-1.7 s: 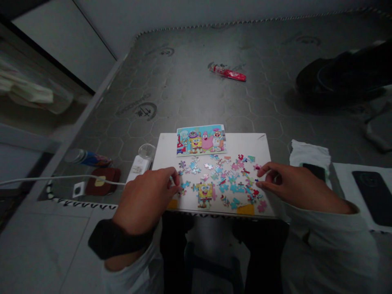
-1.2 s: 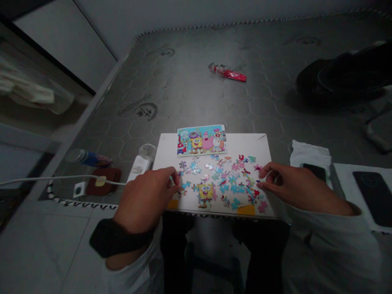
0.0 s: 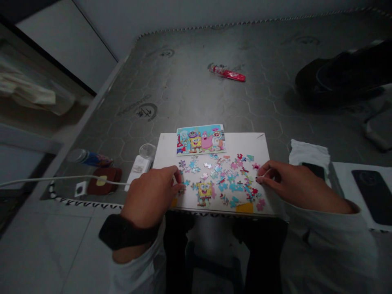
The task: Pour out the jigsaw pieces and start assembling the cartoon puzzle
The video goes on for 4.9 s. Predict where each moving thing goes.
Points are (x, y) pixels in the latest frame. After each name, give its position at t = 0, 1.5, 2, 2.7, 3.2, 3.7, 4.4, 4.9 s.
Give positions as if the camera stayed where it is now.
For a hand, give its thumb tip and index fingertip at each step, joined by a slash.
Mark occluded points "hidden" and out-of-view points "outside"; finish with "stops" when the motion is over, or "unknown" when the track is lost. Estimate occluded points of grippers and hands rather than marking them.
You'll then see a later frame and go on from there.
pink jigsaw piece: hidden (243, 171) (243, 172) (240, 173) (221, 173) (211, 174) (210, 176) (216, 174)
left hand: (179, 185)/(176, 185) (179, 185)/(176, 186) (179, 186)/(176, 186) (181, 185)/(177, 185) (187, 182)/(186, 180) (208, 183)/(205, 182) (205, 175)/(205, 176) (201, 176)/(200, 175)
right hand: (260, 178)/(260, 178) (244, 172)/(246, 169) (244, 175)/(247, 173) (245, 175)/(244, 174) (227, 171)/(220, 170) (216, 172)/(209, 172) (212, 181)/(209, 183) (223, 175)/(222, 176)

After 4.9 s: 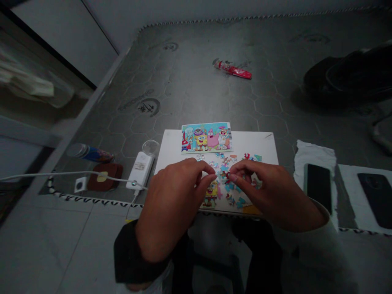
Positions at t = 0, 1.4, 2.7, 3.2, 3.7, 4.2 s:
pink jigsaw piece: (225, 174) (261, 167) (255, 168) stops
left hand: (210, 176)/(208, 174) (196, 169)/(194, 169) (188, 166)/(196, 147) (186, 168)/(197, 148) (212, 160)/(214, 156) (189, 161)/(188, 160)
right hand: (233, 175)/(231, 176) (264, 166)/(264, 169) (260, 166)/(258, 168) stops

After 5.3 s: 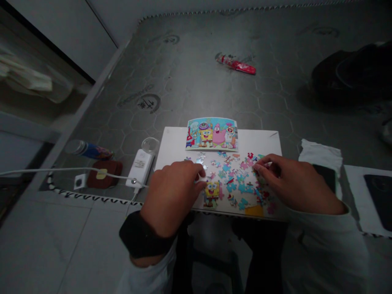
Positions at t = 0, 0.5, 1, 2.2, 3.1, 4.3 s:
pink jigsaw piece: (253, 167) (231, 179) (220, 182) (221, 187) (223, 189) (222, 190)
left hand: (202, 184)/(202, 178) (198, 190)/(201, 179) (196, 183)/(198, 183) (197, 184)/(203, 188) (195, 184)/(201, 182) (194, 186)/(201, 184)
right hand: (258, 167)/(258, 169) (238, 177)/(239, 176) (229, 181)/(226, 182) (230, 185)/(227, 189) (234, 190)/(227, 184) (228, 193)/(226, 187)

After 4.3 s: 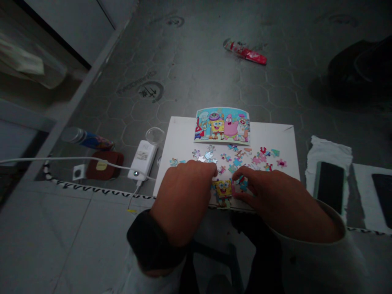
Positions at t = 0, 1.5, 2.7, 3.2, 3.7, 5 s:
left hand: (204, 179)/(210, 178) (206, 179)/(210, 181) (206, 178)/(210, 179) (203, 178)/(209, 176) (200, 176)/(205, 173) (176, 163)/(180, 162)
right hand: (239, 188)/(236, 181) (240, 190)/(235, 182) (238, 189)/(235, 182) (250, 189)/(246, 176) (263, 184)/(264, 174) (264, 175)/(265, 172)

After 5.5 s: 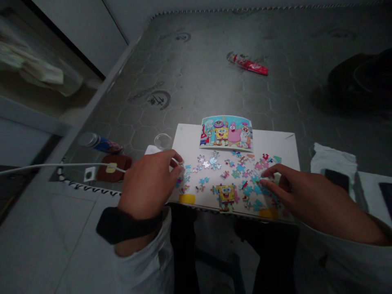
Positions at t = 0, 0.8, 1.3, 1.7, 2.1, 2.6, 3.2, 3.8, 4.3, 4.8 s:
purple jigsaw piece: hidden (198, 169) (202, 171) (202, 168) (226, 180) (235, 172) (232, 177) (233, 177) (224, 178) (221, 181)
left hand: (179, 166)/(180, 165) (193, 171)/(193, 169) (193, 172)/(195, 171) (194, 168)/(194, 170) (220, 173)/(222, 175) (228, 169)/(230, 167) (232, 174)/(232, 176) (230, 177)/(234, 174) (220, 176)/(225, 173) (217, 174)/(223, 177)
right hand: (264, 181)/(266, 178) (264, 182)/(266, 180) (264, 182)/(265, 179) (264, 182)/(264, 179) (245, 181)/(244, 179) (240, 178)/(235, 186) (238, 179)/(232, 187) (238, 178)/(236, 186) (241, 180)/(238, 186) (232, 191)/(235, 193)

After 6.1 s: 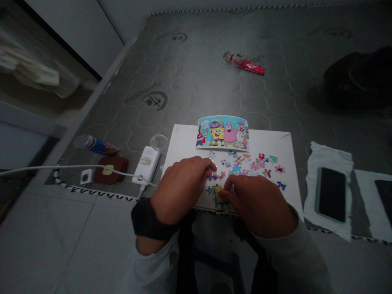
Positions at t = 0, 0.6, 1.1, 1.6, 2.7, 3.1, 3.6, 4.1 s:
left hand: (207, 172)/(213, 171) (211, 175)/(218, 173) (215, 170)/(219, 167) (212, 172)/(215, 175) (210, 175)/(210, 178) (210, 178)/(211, 175) (209, 181)/(210, 176) (198, 176)/(195, 172)
right hand: (225, 190)/(230, 194) (224, 184)/(225, 187) (224, 182)/(224, 187) (225, 188)/(226, 190) (218, 196)/(223, 195) stops

